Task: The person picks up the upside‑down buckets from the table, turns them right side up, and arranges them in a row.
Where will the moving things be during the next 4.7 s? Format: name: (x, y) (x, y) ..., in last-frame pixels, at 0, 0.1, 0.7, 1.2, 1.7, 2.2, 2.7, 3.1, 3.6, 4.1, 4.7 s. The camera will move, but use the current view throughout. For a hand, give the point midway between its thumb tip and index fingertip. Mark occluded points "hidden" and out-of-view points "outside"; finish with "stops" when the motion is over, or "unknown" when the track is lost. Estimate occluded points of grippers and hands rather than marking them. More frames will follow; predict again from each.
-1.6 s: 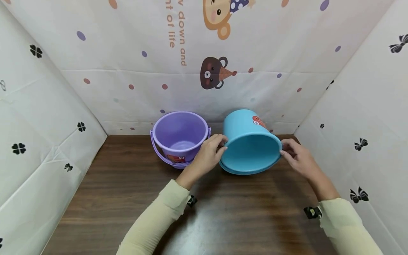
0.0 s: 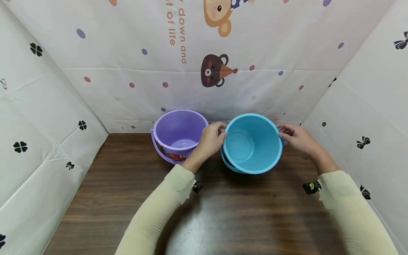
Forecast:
blue plastic bucket: (252, 143) (252, 143) (251, 142) (251, 144) (249, 144) (249, 144) (249, 145) (249, 145) (247, 141) (246, 138) (246, 138)
left hand: (228, 129) (229, 128) (228, 124) (227, 124) (226, 124) (227, 122) (230, 135) (230, 139) (229, 135) (229, 132) (229, 131)
right hand: (279, 130) (279, 129) (277, 127) (275, 128) (273, 128) (278, 129) (282, 137) (279, 139) (276, 136) (275, 133) (275, 131)

